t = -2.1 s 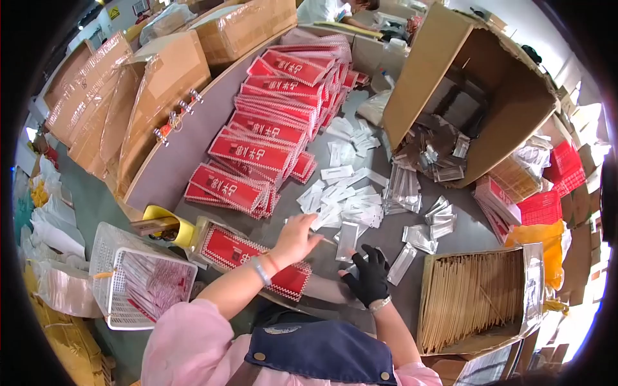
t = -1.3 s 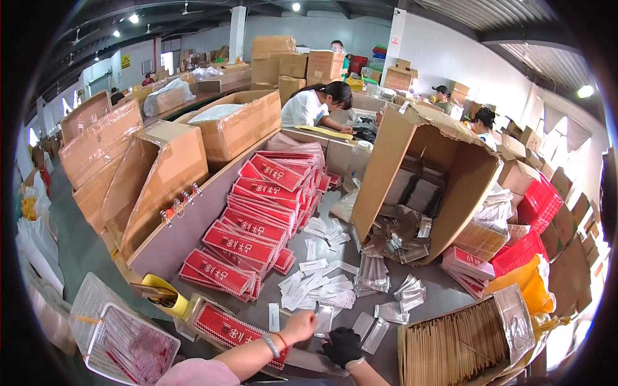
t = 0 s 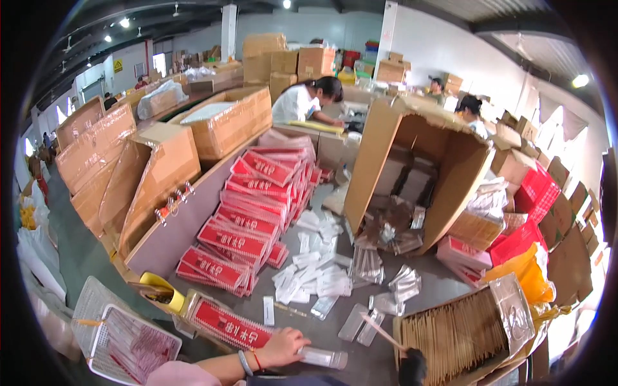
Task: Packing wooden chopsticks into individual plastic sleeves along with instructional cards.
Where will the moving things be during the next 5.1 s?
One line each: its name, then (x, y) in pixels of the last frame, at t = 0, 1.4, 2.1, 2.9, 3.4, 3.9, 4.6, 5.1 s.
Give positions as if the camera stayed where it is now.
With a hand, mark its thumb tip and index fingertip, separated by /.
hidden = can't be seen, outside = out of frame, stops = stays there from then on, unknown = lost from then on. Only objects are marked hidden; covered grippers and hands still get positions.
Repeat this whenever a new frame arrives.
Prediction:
flat metal insertion guide: (323, 359) (343, 347) (337, 353) (325, 352) (295, 346) (310, 350) stops
red printed sleeve: (239, 328) (214, 276) (205, 272) stops
clear plastic packet: (371, 327) (371, 327) (371, 327) (371, 327) (371, 327) (329, 312) (325, 316) (330, 312)
clear plastic packet: (353, 322) (353, 322) (353, 322) (353, 322) (353, 322) (321, 306) hidden hidden
small white card: hidden hidden hidden hidden hidden (291, 293) (299, 299) (327, 310)
left hand: (295, 359)/(300, 344) (262, 307)/(265, 307) (278, 356)/(283, 335) (279, 344)/(264, 322) (275, 336)/(265, 316) (292, 306)/(288, 295) (296, 312)/(287, 313) (328, 325)/(322, 311)
right hand: (396, 354)/(397, 348) (335, 356)/(345, 348) (329, 357)/(338, 343) (311, 361)/(320, 344) (292, 348)/(300, 332) (318, 329)/(330, 316) (435, 358)/(442, 356) (445, 356)/(450, 353)

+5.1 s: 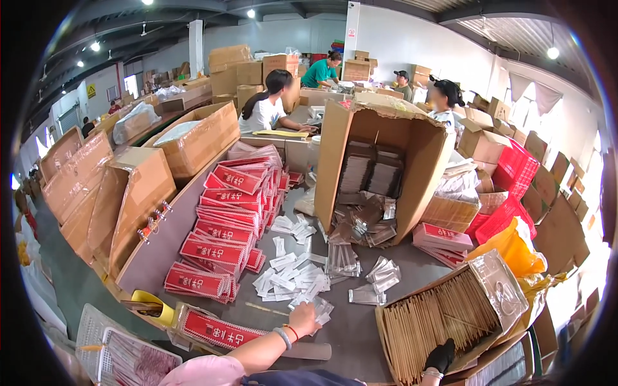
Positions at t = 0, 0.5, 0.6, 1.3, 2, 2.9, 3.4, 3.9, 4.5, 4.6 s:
flat metal insertion guide: (301, 350) (301, 350) (301, 350) (301, 350) (301, 350) (315, 346) (324, 346) (308, 355) (299, 355) (299, 355)
red printed sleeve: (224, 333) (224, 333) (224, 333) (224, 333) (224, 333) (236, 340) (194, 287) (191, 298) stops
pair of wooden chopsticks: hidden (378, 312) (362, 314) (356, 316) (332, 330) hidden hidden hidden hidden hidden
clear plastic packet: (320, 313) (322, 319) (322, 320) (322, 322) (306, 353) hidden hidden hidden hidden hidden
small white card: (317, 311) (323, 320) (323, 321) (323, 323) (307, 353) hidden hidden hidden hidden hidden
left hand: (320, 326)/(312, 312) (315, 326)/(317, 313) (315, 327)/(319, 314) (315, 329)/(326, 314) (293, 357)/(305, 347) (291, 354)/(300, 341) (256, 332)/(249, 310) (273, 351)/(257, 325) (302, 322)/(299, 312) (304, 325)/(301, 313)
right hand: (444, 345)/(448, 341) (380, 335)/(377, 337) (367, 337)/(365, 337) (365, 342)/(363, 341) (357, 349)/(356, 345) (296, 360)/(303, 338) (319, 360)/(329, 341) (293, 366)/(301, 345) (424, 347)/(433, 340) (435, 348)/(444, 343)

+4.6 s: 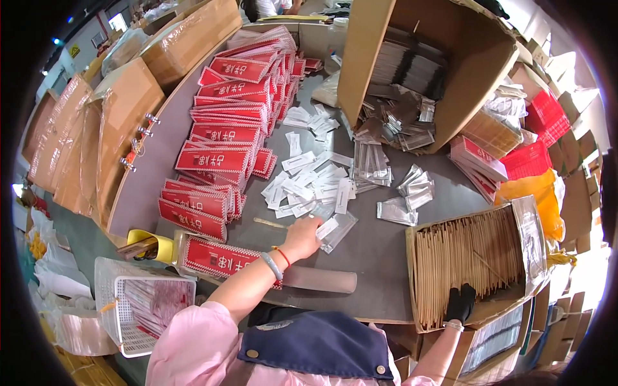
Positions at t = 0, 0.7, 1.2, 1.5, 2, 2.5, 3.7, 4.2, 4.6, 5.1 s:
flat metal insertion guide: (317, 279) (317, 279) (317, 279) (317, 279) (341, 280) (347, 280) (317, 278) stops
red printed sleeve: (234, 262) (234, 262) (236, 264) (244, 267) (247, 268) (193, 204) stops
pair of wooden chopsticks: hidden (461, 243) (329, 274) (313, 277) hidden hidden hidden hidden hidden hidden
clear plastic packet: (338, 232) (344, 231) (321, 281) (317, 280) hidden hidden hidden hidden hidden hidden
clear plastic packet: hidden hidden (337, 233) (337, 233) (337, 233) (337, 233) (339, 232) (342, 226) (344, 228) (327, 278)
small white card: (326, 229) (334, 234) (314, 280) hidden hidden hidden hidden hidden hidden hidden
small white card: hidden hidden (345, 197) (345, 197) (345, 197) (345, 197) (345, 197) (345, 228) (342, 236) (320, 280)
left hand: (323, 241)/(320, 227) (323, 241)/(324, 226) (296, 288)/(299, 265) (298, 292)/(303, 266) (306, 281)/(312, 278) (288, 277)/(268, 243) (342, 233)/(330, 215) (339, 232)/(332, 229) (333, 241)/(327, 229) (296, 285)/(300, 261)
right hand: (455, 287)/(464, 283) (443, 279)/(443, 277) (362, 285)/(359, 277) (344, 285)/(342, 280) (325, 292)/(334, 269) (332, 293)/(344, 269) (336, 274)/(348, 250) (449, 282)/(459, 277) (464, 283)/(470, 278) (359, 286)/(359, 278)

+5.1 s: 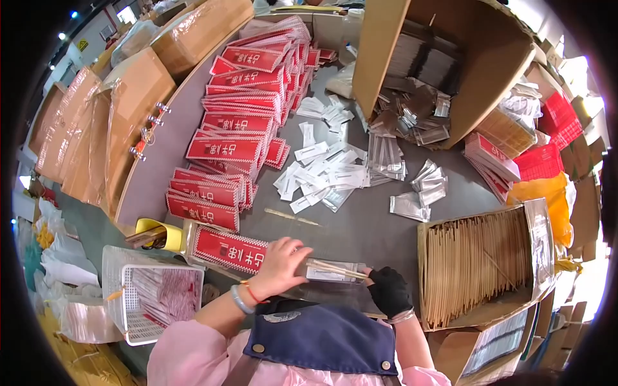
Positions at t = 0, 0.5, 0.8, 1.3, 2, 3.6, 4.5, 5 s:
flat metal insertion guide: (333, 273) (333, 273) (346, 270) (367, 251) (323, 270) (329, 270) stops
red printed sleeve: (243, 255) (256, 257) (251, 255) (194, 190) (202, 206) stops
pair of wooden chopsticks: (340, 270) (322, 266) hidden hidden hidden hidden hidden hidden
clear plastic packet: (336, 272) (324, 268) hidden hidden hidden hidden hidden hidden
bunch of clear plastic packets: (422, 191) (422, 191) (422, 191) (422, 191) (422, 191) (430, 200) (369, 211) (369, 211)
clear plastic packet: hidden hidden hidden hidden hidden hidden (358, 218) (331, 271)
small white card: hidden hidden hidden hidden hidden (324, 196) (354, 212) (326, 271)
left hand: (305, 278)/(310, 254) (313, 280)/(318, 254) (316, 272)/(322, 263) (309, 259)/(305, 230) (298, 269)/(281, 230) (309, 222)/(309, 203) (344, 225)/(346, 214) (317, 277)/(322, 267)
right hand: (368, 281)/(368, 273) (331, 274)/(335, 266) (331, 283)/(339, 257) (364, 268)/(380, 248) (310, 286)/(315, 261) (427, 191)/(435, 181) (458, 273)/(468, 271) (461, 284)/(466, 282)

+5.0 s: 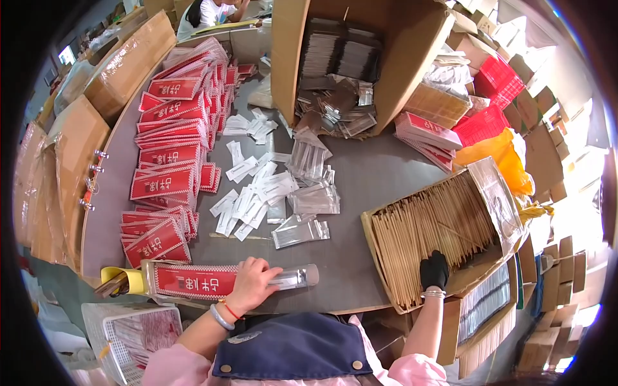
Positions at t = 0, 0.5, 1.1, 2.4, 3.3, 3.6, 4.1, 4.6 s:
flat metal insertion guide: (285, 279) (285, 279) (285, 279) (303, 277) (279, 279) stops
red printed sleeve: (201, 282) (201, 284) (209, 284) (149, 218) stops
small white card: hidden hidden hidden hidden (261, 230) (278, 195) (280, 182) (313, 191)
left hand: (277, 288)/(278, 277) (264, 289)/(263, 274) (270, 295)/(265, 268) (257, 286)/(229, 254) (261, 238)/(259, 221) (278, 208)/(270, 205) (278, 193)/(278, 189) (311, 211)/(314, 211)
right hand: (426, 261)/(431, 257) (438, 260)/(444, 253) (308, 276)/(306, 272) (309, 293)/(312, 266) (419, 258)/(427, 249) (431, 262)/(437, 260) (437, 262)/(442, 257) (389, 255)/(387, 254)

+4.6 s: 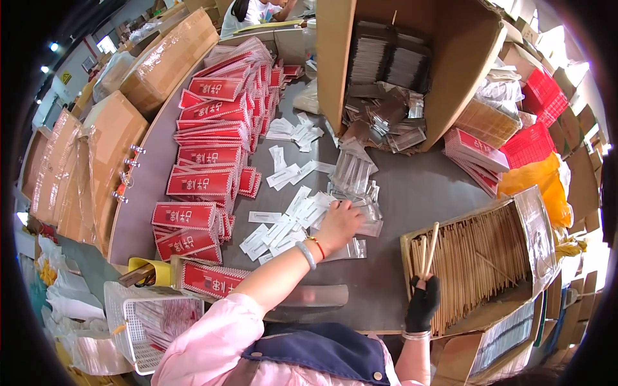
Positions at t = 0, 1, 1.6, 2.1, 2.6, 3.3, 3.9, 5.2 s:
flat metal insertion guide: (311, 295) (311, 295) (324, 291) (336, 290) (339, 298) (314, 292) stops
red printed sleeve: (224, 283) (233, 286) (235, 285) (180, 221) stops
pair of wooden chopsticks: (428, 254) (326, 291) hidden hidden hidden hidden hidden hidden
clear plastic packet: (360, 214) (324, 292) hidden hidden hidden hidden hidden hidden
clear plastic packet: hidden hidden hidden hidden hidden hidden (365, 210) (319, 291)
small white card: (354, 205) (309, 297) hidden hidden hidden hidden hidden hidden
left hand: (350, 225)/(353, 225) (293, 305)/(294, 281) (303, 297)/(308, 280) (267, 280)/(254, 254) (286, 295)/(263, 264) (325, 233)/(330, 214) (356, 221)/(359, 206) (298, 295)/(295, 285)
right hand: (422, 281)/(420, 279) (345, 290)/(346, 288) (306, 300)/(315, 281) (332, 303)/(339, 280) (330, 312)/(334, 287) (350, 285)/(361, 262) (453, 280)/(457, 281) (356, 271)/(354, 271)

